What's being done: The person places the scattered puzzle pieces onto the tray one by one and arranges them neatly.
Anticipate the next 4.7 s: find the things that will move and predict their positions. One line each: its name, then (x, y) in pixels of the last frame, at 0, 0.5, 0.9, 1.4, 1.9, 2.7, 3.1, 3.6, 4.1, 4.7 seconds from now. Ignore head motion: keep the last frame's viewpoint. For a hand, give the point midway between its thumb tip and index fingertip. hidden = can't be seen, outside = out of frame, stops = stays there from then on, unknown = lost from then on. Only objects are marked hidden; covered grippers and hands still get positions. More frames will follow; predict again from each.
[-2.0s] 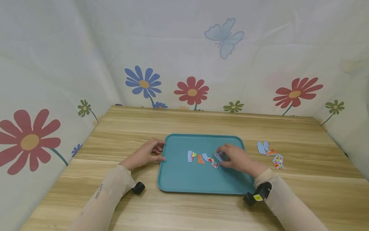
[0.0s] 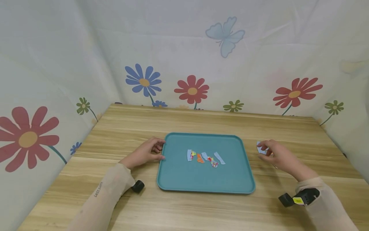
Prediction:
multicolored speckled puzzle piece: (277, 159) (277, 159) (277, 159) (278, 159) (279, 160) (278, 160) (278, 159) (273, 156) (266, 156) (253, 155)
right hand: (252, 151) (260, 155) (266, 157) (270, 159) (272, 160) (273, 161) (272, 160) (267, 156) (260, 155) (248, 155)

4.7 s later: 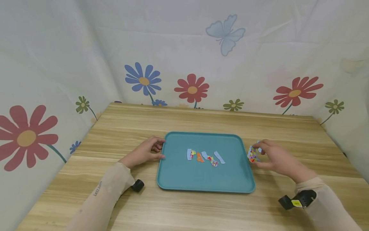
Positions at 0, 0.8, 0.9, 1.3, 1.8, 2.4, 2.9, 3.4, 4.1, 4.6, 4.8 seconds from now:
multicolored speckled puzzle piece: (253, 155) (240, 157) (239, 157) (235, 158) stops
right hand: (248, 155) (235, 156) (234, 156) (231, 156) (228, 157) (230, 155) (236, 149) (244, 145) (250, 145) stops

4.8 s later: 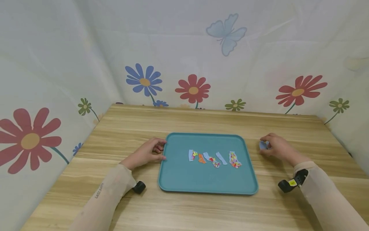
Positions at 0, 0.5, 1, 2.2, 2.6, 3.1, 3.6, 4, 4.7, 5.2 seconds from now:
large plain light blue puzzle piece: (264, 146) (263, 146) (262, 146) (262, 145) (260, 144) (253, 145) (243, 151) (232, 159) (219, 172) (213, 177)
right hand: (254, 145) (255, 145) (255, 145) (253, 145) (252, 144) (245, 145) (236, 151) (226, 159) (213, 171) (207, 175)

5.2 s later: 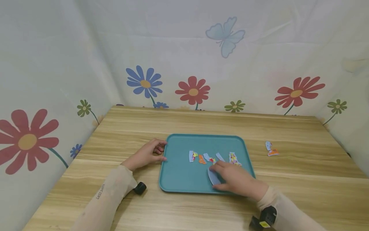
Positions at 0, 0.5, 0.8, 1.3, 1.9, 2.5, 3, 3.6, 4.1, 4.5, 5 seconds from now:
right hand: (207, 176) (207, 177) (207, 176) (214, 165) (227, 152) (245, 142) (255, 141) (260, 143) stops

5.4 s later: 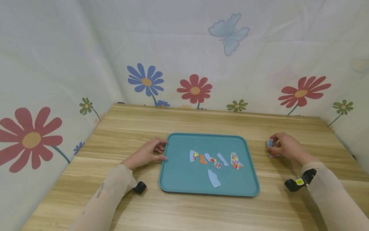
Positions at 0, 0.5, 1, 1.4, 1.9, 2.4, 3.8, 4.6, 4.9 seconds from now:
small light blue puzzle piece with red mark: (270, 143) (269, 143) (263, 144) (258, 149) (247, 159) (235, 170) (229, 179) stops
right hand: (263, 144) (261, 144) (256, 145) (251, 151) (240, 160) (229, 170) (223, 178) (238, 160) (244, 155)

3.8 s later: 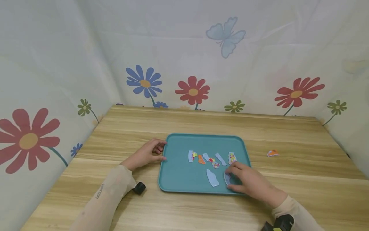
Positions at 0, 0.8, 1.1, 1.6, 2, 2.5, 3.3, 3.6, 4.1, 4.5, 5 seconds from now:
right hand: (222, 178) (236, 160) (242, 154) (251, 148) (255, 147) (261, 148) (266, 151) stops

